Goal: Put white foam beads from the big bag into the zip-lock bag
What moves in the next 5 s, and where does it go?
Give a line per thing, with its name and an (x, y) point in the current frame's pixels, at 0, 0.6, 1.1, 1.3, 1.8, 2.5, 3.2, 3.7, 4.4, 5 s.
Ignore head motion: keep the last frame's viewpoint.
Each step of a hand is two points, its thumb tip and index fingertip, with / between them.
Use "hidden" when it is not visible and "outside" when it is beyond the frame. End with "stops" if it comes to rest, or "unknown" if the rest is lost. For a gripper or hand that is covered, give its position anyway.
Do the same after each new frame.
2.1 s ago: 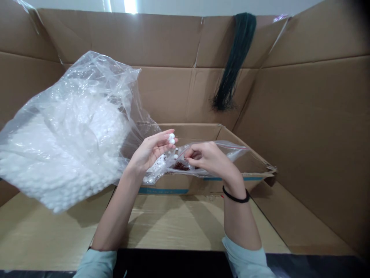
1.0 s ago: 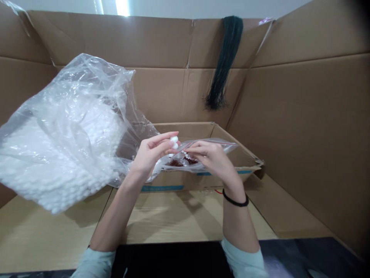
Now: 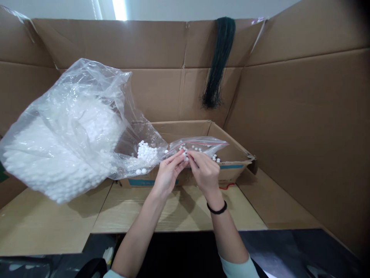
white foam bead: (185, 154) (185, 152) (187, 139) (187, 138) (186, 136) hidden hidden hidden hidden hidden
white foam bead: (186, 158) (187, 156) (182, 148) (180, 145) (176, 138) (161, 134) (161, 136) (162, 139) (166, 142) (167, 138)
left hand: (185, 155)/(186, 149) (186, 151)/(189, 146) (187, 141)/(191, 132) (187, 141)/(190, 132) (180, 136)/(179, 128) (164, 131)/(165, 131) (164, 135)/(165, 134) (167, 141)/(166, 138) (169, 144)/(169, 142) (170, 140)/(169, 136)
right hand: (191, 158)/(183, 153) (193, 150)/(193, 146) (191, 143)/(190, 134) (190, 139)/(191, 133) (186, 140)/(183, 133) (187, 139)/(183, 136) (178, 142)/(181, 152) (173, 159)/(168, 163) (173, 156)/(174, 157) (174, 136)/(172, 132)

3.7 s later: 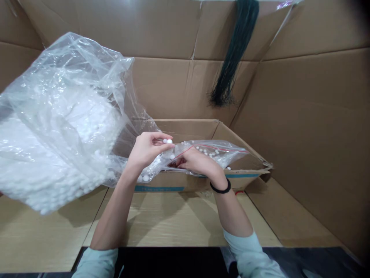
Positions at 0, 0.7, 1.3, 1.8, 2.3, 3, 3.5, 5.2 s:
white foam bead: (169, 142) (174, 146) (176, 141) (176, 138) (181, 139) (184, 140) (183, 139) hidden
left hand: (176, 145)/(173, 141) (179, 149)/(177, 146) (180, 145)/(178, 139) (179, 140)/(180, 133) (180, 142)/(187, 135) (183, 143)/(192, 136) (182, 142)/(188, 133) (172, 139)/(172, 136)
right hand: (180, 164)/(174, 168) (182, 163)/(183, 165) (185, 140)/(182, 134) (184, 141)/(181, 140) (184, 142)/(185, 139) (185, 143)/(189, 137) (184, 139)/(187, 135) (181, 163)/(175, 166)

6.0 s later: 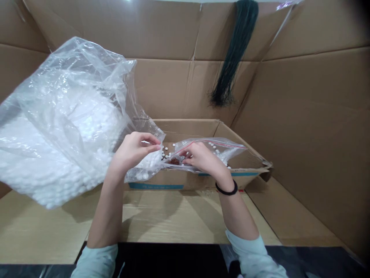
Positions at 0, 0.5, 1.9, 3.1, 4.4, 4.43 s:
left hand: (163, 147)/(160, 148) (171, 145)/(171, 139) (172, 148)/(173, 143) (142, 165)/(146, 171) (138, 178)/(137, 178) (137, 178)/(137, 178)
right hand: (183, 159)/(175, 160) (178, 158)/(175, 157) (169, 146)/(172, 146) (187, 160)/(186, 169) (176, 165)/(167, 166) (176, 165)/(167, 166)

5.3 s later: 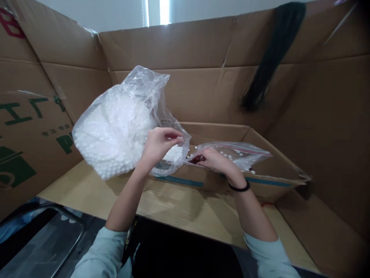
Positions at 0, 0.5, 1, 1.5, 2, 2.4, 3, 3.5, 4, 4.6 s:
white foam bead: hidden (181, 127) (181, 135) (195, 141) (197, 142) (198, 143) (199, 142) hidden hidden hidden
left hand: (184, 141)/(183, 138) (176, 126)/(179, 123) (183, 133)/(183, 133) (199, 128)/(197, 142) (199, 132)/(195, 144) (198, 133)/(196, 144) (200, 132)/(202, 138) (191, 134)/(195, 134) (197, 129)/(195, 146) (199, 134)/(197, 153)
right hand: (197, 162)/(189, 163) (198, 159)/(191, 162) (209, 157)/(207, 161) (202, 142)/(200, 145) (201, 142)/(200, 146) (200, 142)/(201, 143) (204, 141)/(201, 143) (204, 143)/(202, 143) (199, 143)/(201, 139) (197, 145)/(201, 143)

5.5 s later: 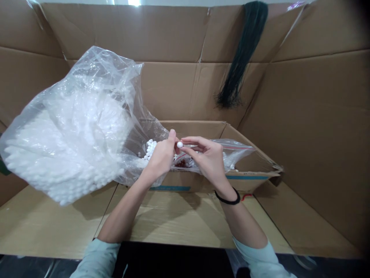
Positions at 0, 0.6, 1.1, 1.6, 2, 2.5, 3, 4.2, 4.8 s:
small bunch of white foam beads: hidden hidden hidden (160, 135) (156, 140) (153, 143) (166, 146) (164, 144) hidden
left hand: (172, 131)/(181, 149) (153, 163)/(158, 161) (157, 152)/(160, 151) (158, 133)/(160, 129) (153, 137)/(154, 133) (158, 133)/(152, 138) (166, 129)/(169, 147) (161, 125)/(166, 147) (169, 128)/(170, 149)
right hand: (182, 146)/(181, 141) (189, 159)/(183, 163) (185, 167)/(177, 171) (186, 159)/(178, 164) (185, 160)/(176, 164) (188, 165)/(186, 168) (177, 146)/(172, 146) (172, 156)/(161, 152) (171, 152)/(169, 152)

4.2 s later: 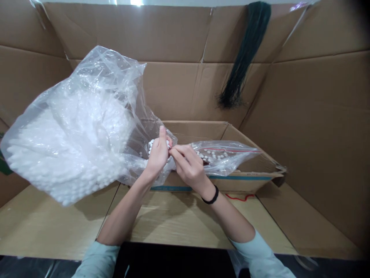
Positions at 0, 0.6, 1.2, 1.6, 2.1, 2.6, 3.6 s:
small bunch of white foam beads: (168, 144) hidden hidden hidden hidden (173, 145) (177, 146)
left hand: (165, 125)/(170, 147) (173, 128)/(174, 149) (182, 142)/(175, 154) (178, 140)/(176, 151) (172, 133)/(174, 146) (177, 129)/(175, 147) (176, 134)/(176, 149)
right hand: (176, 157)/(165, 152) (175, 152)/(173, 152) (176, 154)/(183, 150) (176, 154)/(183, 151) (175, 153)/(170, 146) (175, 152)/(172, 145) (179, 150)/(174, 143)

